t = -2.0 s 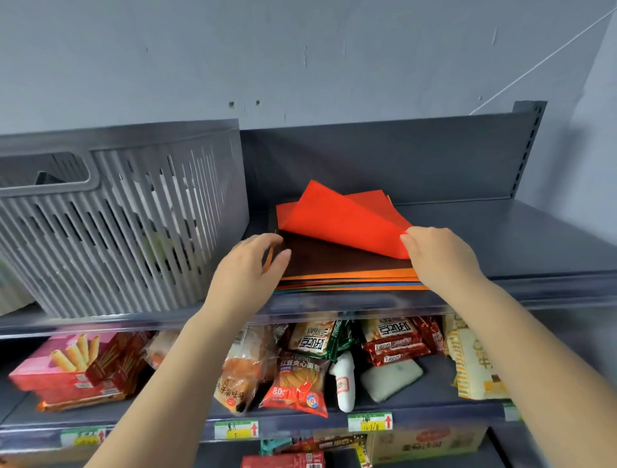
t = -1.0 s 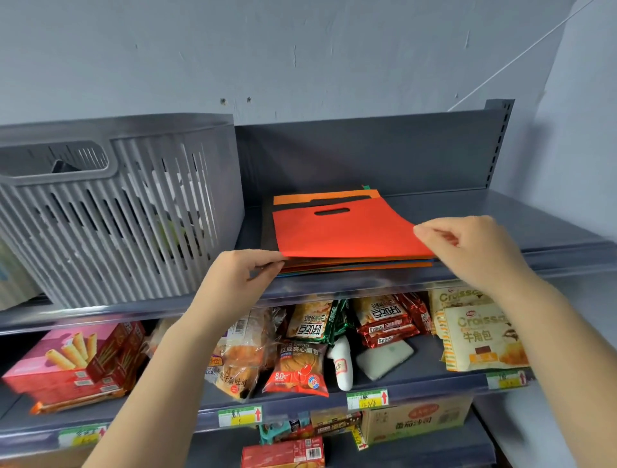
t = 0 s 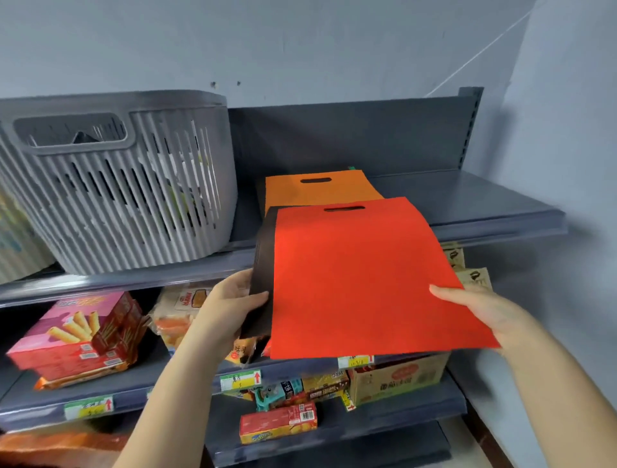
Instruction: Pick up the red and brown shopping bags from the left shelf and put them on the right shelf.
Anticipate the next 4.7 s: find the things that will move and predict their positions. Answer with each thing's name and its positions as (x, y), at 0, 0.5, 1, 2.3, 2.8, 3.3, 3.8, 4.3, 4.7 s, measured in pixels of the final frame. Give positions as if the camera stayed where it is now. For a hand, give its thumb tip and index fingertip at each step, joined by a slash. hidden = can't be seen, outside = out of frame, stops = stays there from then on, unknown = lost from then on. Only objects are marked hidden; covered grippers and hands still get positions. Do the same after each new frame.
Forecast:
red shopping bag: (362, 275) (400, 453) hidden hidden hidden hidden hidden hidden hidden
brown shopping bag: (262, 270) (321, 363) outside outside hidden hidden hidden hidden hidden
left hand: (266, 297)/(272, 273) (296, 409)/(319, 375) outside outside unknown
right hand: (423, 294)/(416, 289) outside unknown

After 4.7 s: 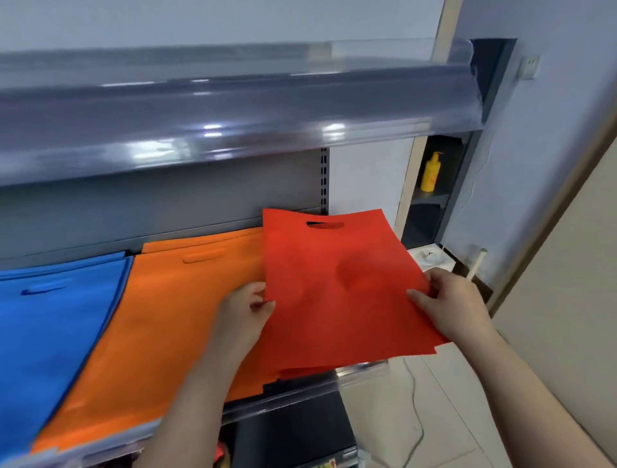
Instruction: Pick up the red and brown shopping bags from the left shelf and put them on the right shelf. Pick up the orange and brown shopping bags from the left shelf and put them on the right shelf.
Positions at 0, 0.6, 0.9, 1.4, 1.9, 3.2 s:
red shopping bag: (342, 290) (358, 285) (358, 285) hidden hidden hidden
left hand: (272, 299)/(269, 282) (263, 313)/(249, 291) (82, 382)/(49, 344) unknown
right hand: (407, 285)/(415, 287) (362, 277)/(362, 257) (189, 305)/(181, 273) unknown

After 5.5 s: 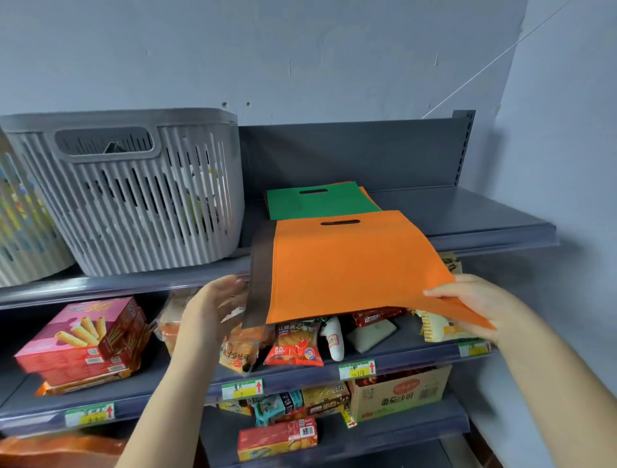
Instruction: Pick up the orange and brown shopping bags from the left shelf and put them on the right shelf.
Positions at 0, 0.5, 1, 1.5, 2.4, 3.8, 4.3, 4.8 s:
orange shopping bag: (352, 265) (447, 366) outside outside hidden hidden hidden hidden
brown shopping bag: (260, 272) (343, 310) (450, 333) outside outside stops
left hand: (232, 293)/(245, 277) (340, 373)/(344, 333) (461, 398)/(482, 371) (608, 399)/outside outside unknown
right hand: (414, 291)/(416, 289) (553, 431)/(544, 426) outside unknown

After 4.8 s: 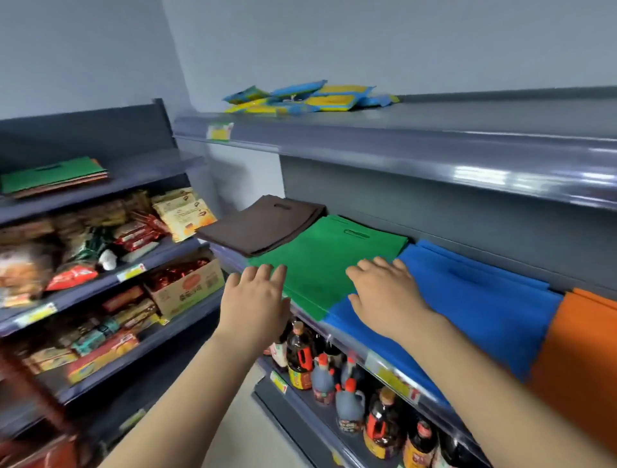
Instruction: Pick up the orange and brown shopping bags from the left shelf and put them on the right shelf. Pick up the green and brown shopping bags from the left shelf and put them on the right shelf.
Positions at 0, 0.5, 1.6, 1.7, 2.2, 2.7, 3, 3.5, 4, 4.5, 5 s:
green shopping bag: (50, 175) (50, 175) (50, 175) (50, 175) (41, 175) (59, 169) (61, 167) (67, 185) (66, 184) (62, 184) (62, 181)
red shopping bag: hidden hidden hidden hidden hidden (9, 150) (9, 150) outside outside outside outside
left hand: (281, 316)/(274, 280) (85, 256)/(79, 229) outside outside outside (23, 189)/(20, 184) (9, 195)/(16, 195) outside outside outside outside
right hand: (347, 284)/(346, 268) (142, 244)/(143, 232) (38, 184)/(36, 176) (33, 180)/(31, 172) (26, 186)/(30, 180) (61, 165)/(74, 172) (63, 162)/(77, 170) (84, 164)/(99, 161) (96, 180)/(97, 180) (98, 181)/(96, 178) (100, 177)/(98, 175)

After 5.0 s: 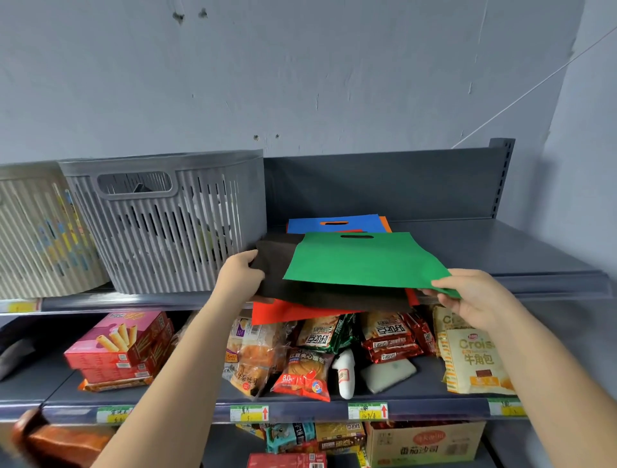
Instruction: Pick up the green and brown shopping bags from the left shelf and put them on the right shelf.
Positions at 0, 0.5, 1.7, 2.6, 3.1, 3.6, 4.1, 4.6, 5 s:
green shopping bag: (362, 259) (365, 258) (595, 325) hidden hidden hidden hidden hidden hidden
brown shopping bag: (277, 265) (289, 255) (404, 284) outside outside outside stops
red shopping bag: (294, 311) (294, 311) (294, 311) (294, 311) (294, 311) (294, 311) (294, 311) (294, 311) (274, 268)
left hand: (256, 275)/(265, 257) (260, 267)/(271, 267) (325, 306)/(346, 296) outside outside unknown
right hand: (430, 288)/(424, 278) (433, 284)/(425, 278) outside unknown

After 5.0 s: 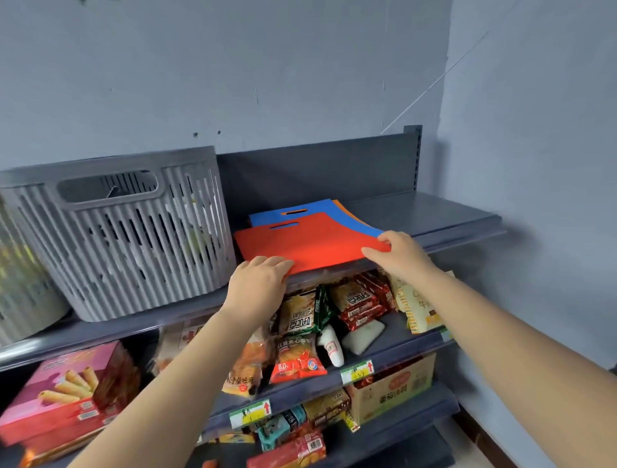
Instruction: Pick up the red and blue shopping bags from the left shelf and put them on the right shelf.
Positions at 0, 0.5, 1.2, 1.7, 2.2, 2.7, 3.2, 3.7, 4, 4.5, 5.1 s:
red shopping bag: (308, 243) (319, 230) (333, 224) (346, 228) (419, 238) outside outside hidden hidden hidden hidden
blue shopping bag: (313, 212) (313, 212) (296, 251) (297, 247) (352, 255) (506, 317) outside outside outside outside outside
left hand: (276, 284)/(285, 269) (302, 247)/(300, 228) (307, 259)/(304, 264) (292, 255)/(309, 236) (325, 286)/(347, 262) (479, 324)/(508, 303) outside unknown
right hand: (362, 246)/(377, 235) (370, 224)/(358, 225) (390, 220)/(379, 218) (410, 233)/(386, 221) (513, 268)/(474, 234) outside unknown

